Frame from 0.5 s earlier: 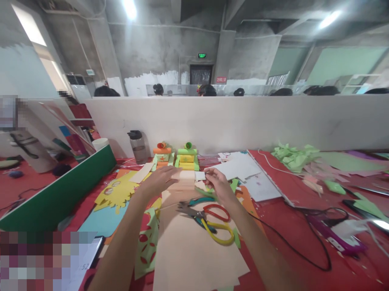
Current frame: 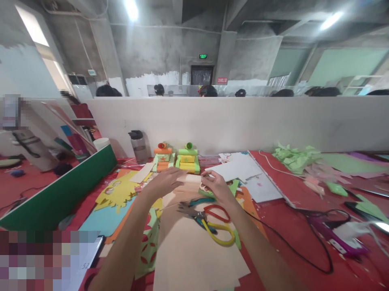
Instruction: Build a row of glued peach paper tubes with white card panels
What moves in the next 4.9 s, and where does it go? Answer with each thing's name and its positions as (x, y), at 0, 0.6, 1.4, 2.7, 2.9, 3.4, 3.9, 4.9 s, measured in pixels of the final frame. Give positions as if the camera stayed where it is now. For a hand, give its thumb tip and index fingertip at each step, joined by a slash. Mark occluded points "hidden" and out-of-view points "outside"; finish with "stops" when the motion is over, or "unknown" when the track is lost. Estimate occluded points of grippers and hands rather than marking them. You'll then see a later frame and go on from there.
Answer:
row of glued peach paper tubes: (184, 188) (184, 189) (184, 184) (188, 175) (188, 177) (188, 195) (188, 185) (179, 181)
small white card panel: (200, 178) hidden hidden (201, 170) (201, 167) (200, 174) (201, 174) (203, 176)
left hand: (183, 182)/(188, 172) (183, 184)/(188, 176) (176, 175)/(176, 161) (185, 181)/(187, 166) (186, 185)/(187, 165) (184, 179)/(189, 172) (175, 167)/(178, 163) (172, 164)/(174, 165)
right hand: (200, 179)/(203, 176) (200, 182)/(204, 177) (204, 175)/(208, 170) (205, 179)/(207, 173) (206, 181)/(207, 174) (209, 177)/(213, 176) unknown

